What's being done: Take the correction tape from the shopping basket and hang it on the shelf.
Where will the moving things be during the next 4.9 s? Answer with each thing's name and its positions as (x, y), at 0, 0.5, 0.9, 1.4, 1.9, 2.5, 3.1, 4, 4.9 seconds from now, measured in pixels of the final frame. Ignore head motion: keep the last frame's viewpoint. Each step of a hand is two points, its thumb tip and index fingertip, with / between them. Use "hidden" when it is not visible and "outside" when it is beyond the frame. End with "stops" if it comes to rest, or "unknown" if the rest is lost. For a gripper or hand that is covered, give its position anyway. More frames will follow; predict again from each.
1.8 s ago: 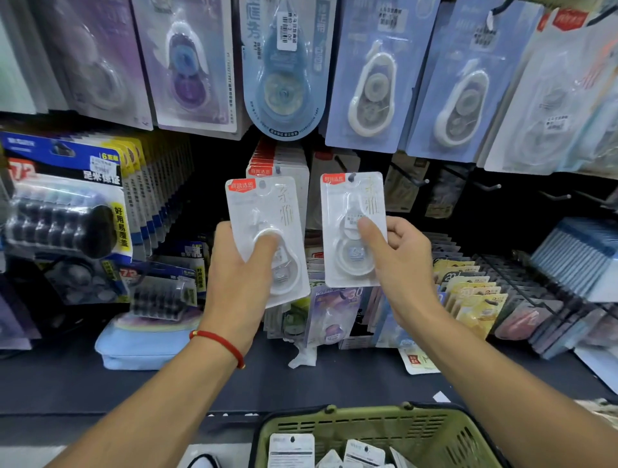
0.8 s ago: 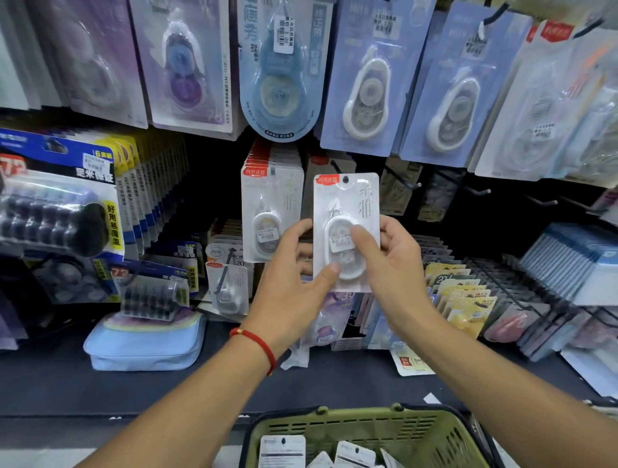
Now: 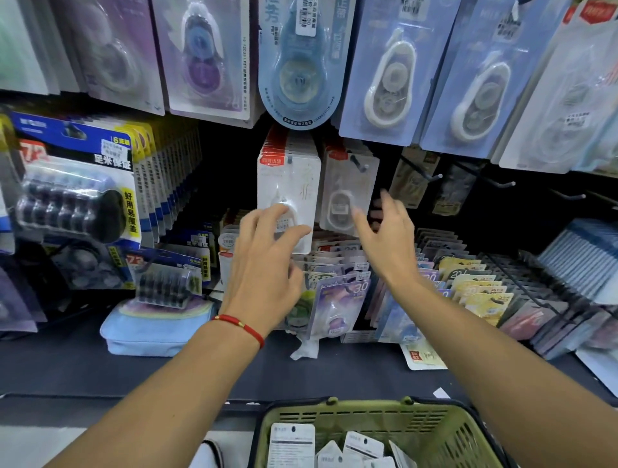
white correction tape pack: (348, 191) (341, 172) (336, 178) stops
white correction tape pack: hidden hidden hidden hidden outside (293, 463) (292, 451) (324, 443) (277, 418)
white correction tape pack: hidden hidden hidden hidden hidden outside (319, 461) (334, 455) (317, 402)
white correction tape pack: hidden hidden hidden hidden hidden hidden hidden (343, 467) (303, 452)
left hand: (284, 267)/(303, 234) (275, 276)/(293, 239) (274, 278)/(293, 240) outside outside/(336, 464) outside/(294, 448) (320, 460)/(308, 453) outside/(326, 430) outside/(293, 417)
right hand: (358, 208)/(376, 191) (337, 232)/(328, 193) (348, 243)/(338, 217) outside (352, 459)/(355, 456) outside outside (349, 434)/(353, 422) (369, 457)/(379, 444)

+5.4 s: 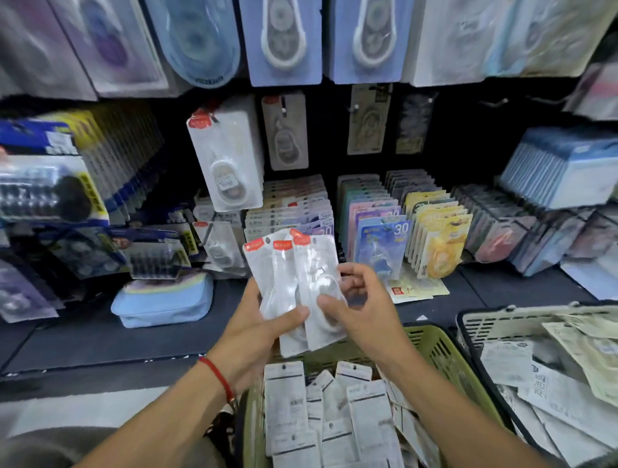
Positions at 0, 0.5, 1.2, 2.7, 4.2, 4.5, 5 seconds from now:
white correction tape pack: (261, 270) (151, 121) (80, 113) (110, 141) (161, 141) (212, 149) (229, 135)
white correction tape pack: (297, 241) (236, 133) (202, 122) (213, 181) (284, 158) (264, 103) (264, 103)
white correction tape pack: (285, 294) (236, 186) (215, 176) (295, 157) (272, 105) hidden hidden
white correction tape pack: (321, 290) (307, 171) (290, 155) (279, 109) hidden hidden hidden
left hand: (306, 315)/(288, 270) (249, 203)/(210, 160) (223, 196)/(185, 154) (209, 192)/(178, 155) (230, 202)/(210, 169) (262, 206)/(247, 168) (269, 199)/(256, 163)
right hand: (317, 298)/(336, 271) (306, 174)/(318, 164) (286, 147)/(300, 141) (293, 161)/(317, 150) (299, 161)/(311, 149) (287, 171)/(283, 174) (296, 141)/(292, 147)

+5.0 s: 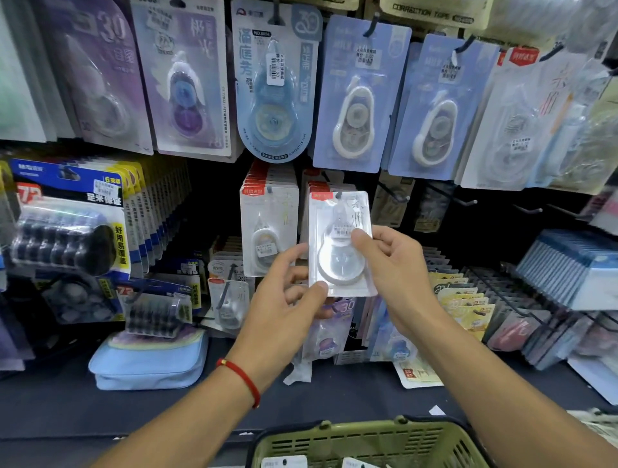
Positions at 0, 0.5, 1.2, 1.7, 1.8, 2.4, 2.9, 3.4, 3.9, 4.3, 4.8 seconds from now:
white correction tape pack: (342, 243) (327, 221) (328, 214) (347, 252) stops
white correction tape pack: hidden hidden hidden hidden hidden outside outside (314, 467) outside outside (297, 412)
white correction tape pack: hidden outside outside outside outside outside outside outside outside outside (310, 411)
white correction tape pack: hidden hidden hidden hidden hidden hidden outside outside outside outside (360, 423)
left hand: (320, 282)/(310, 243) (286, 291)/(285, 248) (275, 303)/(282, 259) outside outside outside outside/(265, 449) outside/(327, 460) outside outside (346, 433)/(329, 398)
right hand: (356, 228)/(348, 231) (330, 276)/(317, 238) (339, 268)/(327, 237) outside outside outside outside outside/(328, 464) outside outside (370, 407)/(359, 409)

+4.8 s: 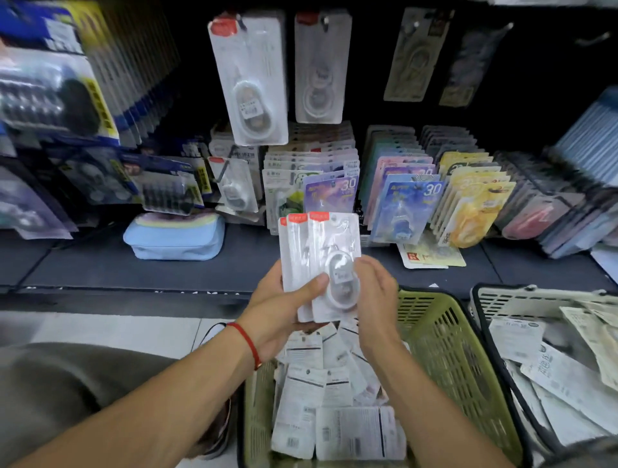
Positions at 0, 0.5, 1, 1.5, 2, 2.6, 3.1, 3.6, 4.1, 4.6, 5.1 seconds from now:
white correction tape pack: (285, 262) (222, 90) (170, 64) (220, 82) (221, 92) (279, 100) (325, 85) (319, 72) (320, 90) stops
white correction tape pack: (299, 265) (268, 110) (222, 74) (278, 99) (327, 83) (327, 44) hidden hidden hidden hidden hidden
white correction tape pack: (334, 265) (347, 97) (317, 76) (317, 33) hidden hidden hidden hidden hidden hidden hidden
left hand: (327, 278)/(317, 256) (278, 123)/(263, 94) (238, 83)/(211, 57) (283, 106)/(260, 76) (240, 117)/(226, 82) (284, 125)/(276, 87) (285, 140)/(288, 93) (261, 160)/(265, 101) (296, 242)/(316, 216) (325, 366)/(335, 350) (365, 353)/(362, 337)
right hand: (353, 262)/(341, 261) (366, 106)/(368, 100) (340, 73)/(335, 77) (294, 101)/(299, 109) (338, 68)/(345, 79) (298, 102)/(308, 101) (335, 66)/(350, 76) (324, 131)/(315, 98) (380, 243)/(378, 246) (401, 380)/(399, 377) (376, 332)/(368, 334)

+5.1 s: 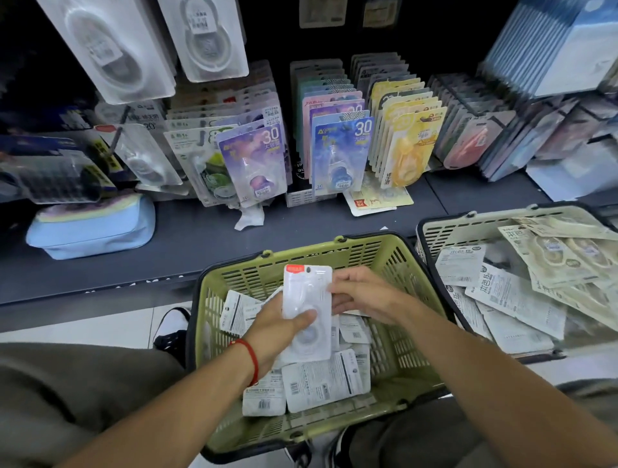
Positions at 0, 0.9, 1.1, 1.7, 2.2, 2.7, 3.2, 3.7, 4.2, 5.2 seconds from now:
white correction tape pack: (307, 313) (266, 302) (239, 300) (252, 277) (161, 157) outside outside (3, 27) outside outside
white correction tape pack: hidden (308, 302) (272, 311) (287, 276) (249, 179) (126, 84) (165, 89) (233, 47) (217, 41) (217, 41)
white correction tape pack: hidden hidden (316, 315) (298, 274) (250, 172) (183, 5) outside hidden hidden hidden
left hand: (315, 314)/(312, 298) (301, 302)/(295, 291) (276, 317)/(266, 299) (291, 297)/(274, 271) (248, 193)/(224, 153) (77, 49)/(4, 9) (106, 60)/(37, 15) (111, 83)/(50, 28) (89, 76)/(23, 26) (245, 118)/(224, 31)
right hand: (327, 290)/(318, 293) (323, 274)/(312, 281) (329, 305)/(333, 301) (296, 265)/(305, 261) (239, 158)/(270, 162) outside (131, 44)/(148, 68) outside/(205, 5) (209, 26)/outside (314, 4)/(318, 6)

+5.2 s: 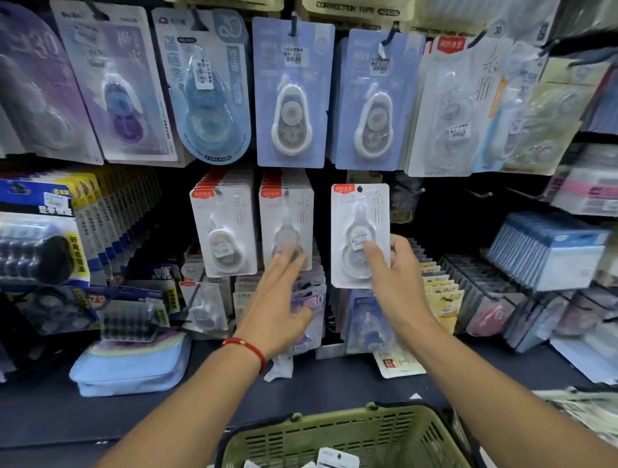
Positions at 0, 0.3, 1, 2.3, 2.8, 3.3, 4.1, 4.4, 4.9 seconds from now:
white correction tape pack: (360, 235) (359, 239) (339, 250) stops
white correction tape pack: hidden hidden hidden outside (309, 465) outside outside (238, 455) (208, 446)
white correction tape pack: hidden hidden outside outside outside outside outside (260, 467) (234, 457)
white correction tape pack: hidden hidden hidden hidden hidden hidden outside (286, 467) (270, 447)
left hand: (311, 299)/(306, 244) (308, 301)/(302, 248) outside (275, 447)/(277, 443) (307, 456)/(311, 446) outside/(286, 463) outside outside/(268, 454) outside/(247, 440)
right hand: (370, 239)/(371, 238) (369, 241)/(365, 233) outside outside outside (345, 450)/outside outside outside outside

